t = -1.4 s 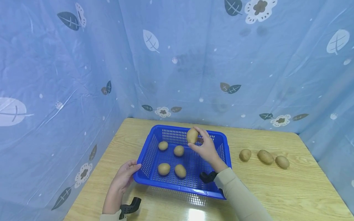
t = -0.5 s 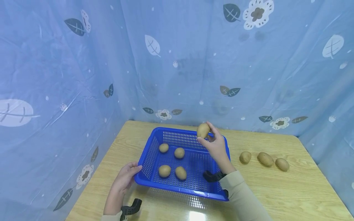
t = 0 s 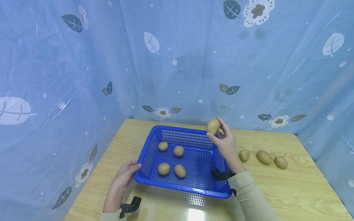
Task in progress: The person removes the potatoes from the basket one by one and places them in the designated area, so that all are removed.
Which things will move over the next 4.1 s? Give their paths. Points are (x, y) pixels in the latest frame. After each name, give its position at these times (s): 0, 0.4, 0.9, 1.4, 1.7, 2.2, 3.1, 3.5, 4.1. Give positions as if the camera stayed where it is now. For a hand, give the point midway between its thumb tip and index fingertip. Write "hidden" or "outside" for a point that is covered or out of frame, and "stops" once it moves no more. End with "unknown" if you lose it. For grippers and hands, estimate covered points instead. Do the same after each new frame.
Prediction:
large yellow-brown potato: (213, 126) (225, 124) (244, 124) (255, 135) (266, 138) (276, 145) (297, 159) (296, 163) (294, 164)
right hand: (215, 125) (227, 123) (246, 123) (258, 133) (269, 137) (280, 144) (303, 156) (302, 160) (299, 161)

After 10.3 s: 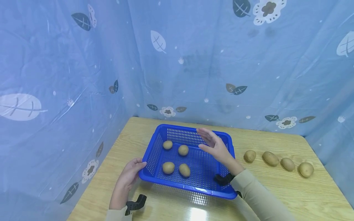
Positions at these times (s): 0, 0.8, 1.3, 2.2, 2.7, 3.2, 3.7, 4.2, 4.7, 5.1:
oval yellow-brown potato: (185, 170) (185, 170) (185, 170) (185, 170) (185, 170) (184, 170) (184, 168) (184, 163) (185, 157) (188, 149)
right hand: (201, 137) (185, 144) (182, 161) (183, 170) (185, 172) (184, 172) (184, 171) (183, 166) (183, 157) (186, 150)

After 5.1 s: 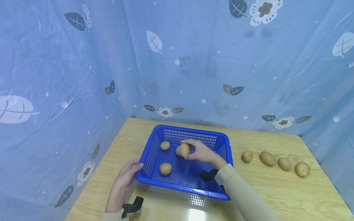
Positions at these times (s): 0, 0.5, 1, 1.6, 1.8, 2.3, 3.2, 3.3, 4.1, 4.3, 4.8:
oval yellow-brown potato: (185, 150) (190, 142) (201, 136) (223, 131) (234, 131) (247, 146) (246, 166) (246, 167) (245, 170) stops
right hand: (183, 151) (189, 142) (200, 135) (224, 130) (235, 130) (249, 144) (246, 164) (246, 165) (246, 170) stops

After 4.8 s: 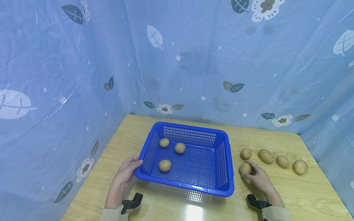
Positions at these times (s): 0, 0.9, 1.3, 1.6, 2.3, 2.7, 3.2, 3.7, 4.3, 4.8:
right hand: (246, 169) (249, 168) (253, 165) (253, 160) (248, 151) (241, 147) (229, 142) (214, 139) (195, 136) (185, 135)

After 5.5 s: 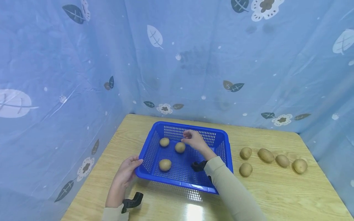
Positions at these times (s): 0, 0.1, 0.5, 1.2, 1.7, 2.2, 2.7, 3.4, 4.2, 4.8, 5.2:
round yellow-brown potato: (180, 147) (180, 147) (180, 147) (180, 147) (179, 148) (178, 148) (177, 148) (177, 140) (184, 128) (191, 124) (198, 126)
right hand: (183, 137) (183, 138) (183, 143) (181, 146) (179, 147) (177, 148) (177, 150) (176, 140) (183, 127) (190, 123) (197, 125)

